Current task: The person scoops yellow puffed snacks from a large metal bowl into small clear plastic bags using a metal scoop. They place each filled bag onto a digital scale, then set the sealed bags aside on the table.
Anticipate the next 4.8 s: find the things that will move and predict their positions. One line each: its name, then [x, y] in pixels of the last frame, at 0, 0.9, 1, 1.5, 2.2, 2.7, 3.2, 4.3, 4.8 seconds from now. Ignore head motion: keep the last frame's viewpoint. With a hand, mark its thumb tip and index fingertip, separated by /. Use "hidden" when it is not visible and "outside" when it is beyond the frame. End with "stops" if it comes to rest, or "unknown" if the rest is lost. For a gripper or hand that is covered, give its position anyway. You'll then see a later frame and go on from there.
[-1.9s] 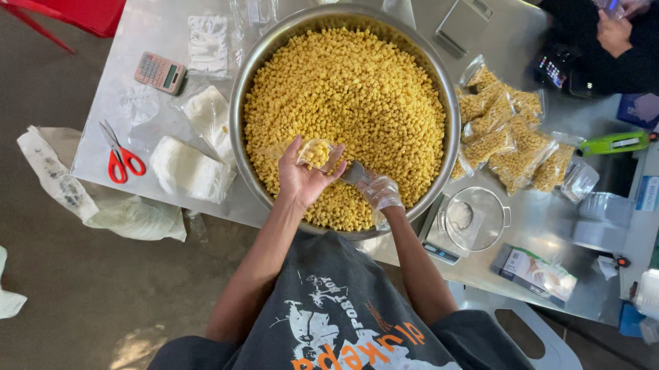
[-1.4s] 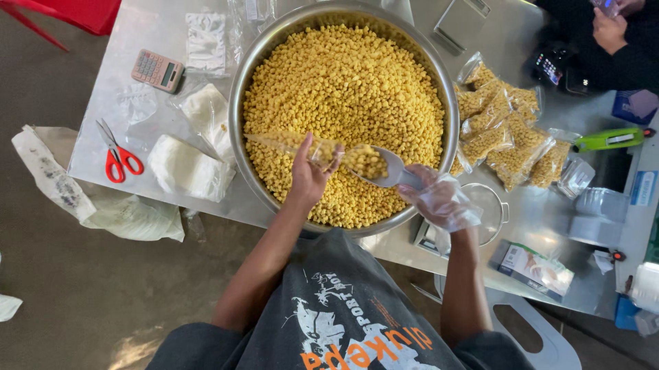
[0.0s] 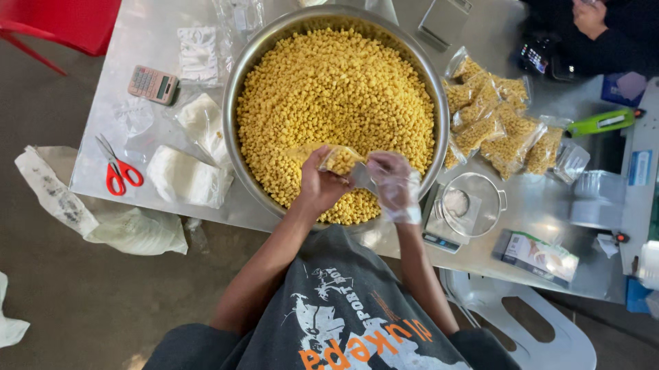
small clear plastic snack bag: [327, 157] [354, 168] [360, 170] [389, 179] [472, 205] [452, 206] [452, 206] [460, 201] [480, 218]
left hand: [324, 147]/[341, 149] [360, 170]/[368, 178] [364, 172]/[373, 179] [395, 183]/[402, 189] [477, 195]/[481, 219] [377, 213]/[380, 220] [393, 276]/[422, 272] [428, 258]/[436, 231] [438, 237]/[448, 200]
right hand: [367, 167]/[372, 156] [368, 179]/[366, 170] [370, 187]/[375, 179] [399, 203]/[410, 199] [489, 218]/[490, 210] [446, 235]/[462, 231] [424, 256]/[420, 251] [464, 219]/[480, 218] [512, 220]/[508, 220]

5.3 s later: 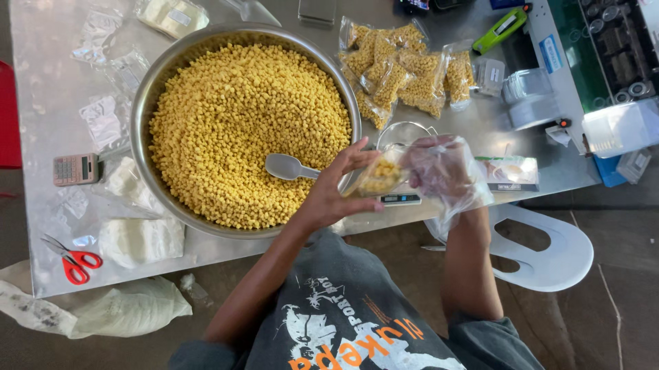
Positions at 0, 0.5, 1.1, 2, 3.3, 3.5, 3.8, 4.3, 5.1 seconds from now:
small clear plastic snack bag: [382, 174] [356, 181] [357, 193] [363, 196] [340, 209] [354, 192] [427, 97] [400, 103] [400, 103]
left hand: [377, 205]/[366, 149] [370, 180]/[372, 163] [360, 191]/[360, 184] [360, 203]/[360, 188] [346, 182]/[348, 174] [329, 182]/[326, 169] [225, 213]/[216, 205] [183, 233]/[160, 234] [184, 239]/[170, 238]
right hand: [407, 150]/[405, 157] [377, 172]/[380, 164] [374, 188]/[384, 182] [373, 194]/[380, 189] [366, 209]/[371, 205] [382, 182]/[383, 185] [433, 123]/[430, 120] [320, 215]/[321, 211] [304, 228]/[308, 225]

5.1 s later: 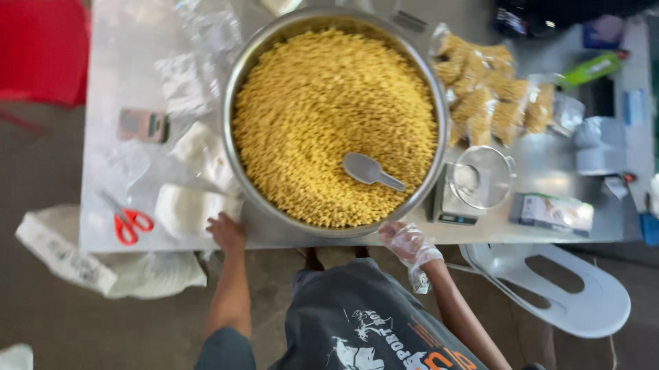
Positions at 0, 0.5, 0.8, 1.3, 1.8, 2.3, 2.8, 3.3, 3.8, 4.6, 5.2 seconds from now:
grey scoop: [369, 171] [369, 171] [369, 171] [369, 171] [369, 171] [369, 171] [369, 171] [369, 171] [362, 168] [335, 167] [359, 160]
small clear plastic snack bag: [224, 209] [261, 191] [383, 188] [418, 207] [411, 206] [411, 205] [365, 172] [332, 175] [278, 192] [262, 190] [303, 158]
left hand: [238, 221]/[224, 218] [268, 198]/[265, 197] [410, 221]/[402, 224] [441, 226]/[425, 229] [428, 224]/[414, 226] [402, 209]/[392, 218] [413, 211]/[402, 207] [376, 194]/[359, 163] [277, 172]/[280, 173] [246, 175]/[246, 174] [300, 138]/[297, 145]
right hand: [381, 235]/[382, 232] [389, 221]/[386, 221] [400, 213]/[394, 217] [430, 212]/[425, 228] [429, 221]/[417, 232] [422, 216]/[427, 204] [390, 224]/[379, 208] [360, 253]/[360, 205] [374, 179]/[380, 159] [350, 178]/[349, 160] [375, 179]/[375, 153]

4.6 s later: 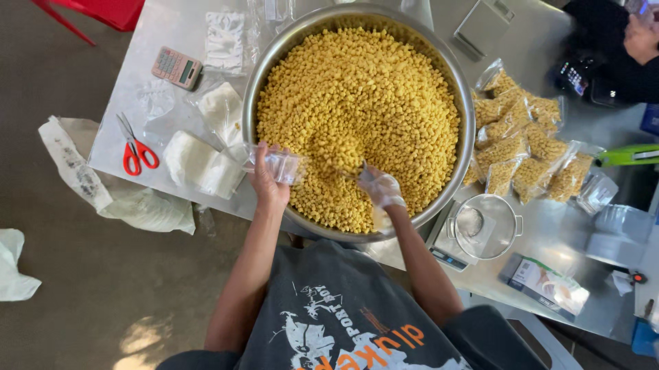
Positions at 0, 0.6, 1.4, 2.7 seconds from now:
grey scoop: [350, 168] [369, 169] [387, 174] [381, 173]
small clear plastic snack bag: [272, 163] [321, 148] [333, 153] [322, 149]
left hand: [262, 145]/[263, 143] [324, 128]/[320, 133] [331, 135]/[352, 136] [341, 142]/[343, 146]
right hand: [360, 183]/[366, 166] [378, 192]/[388, 168] [410, 177]/[414, 180] [394, 190]/[394, 177]

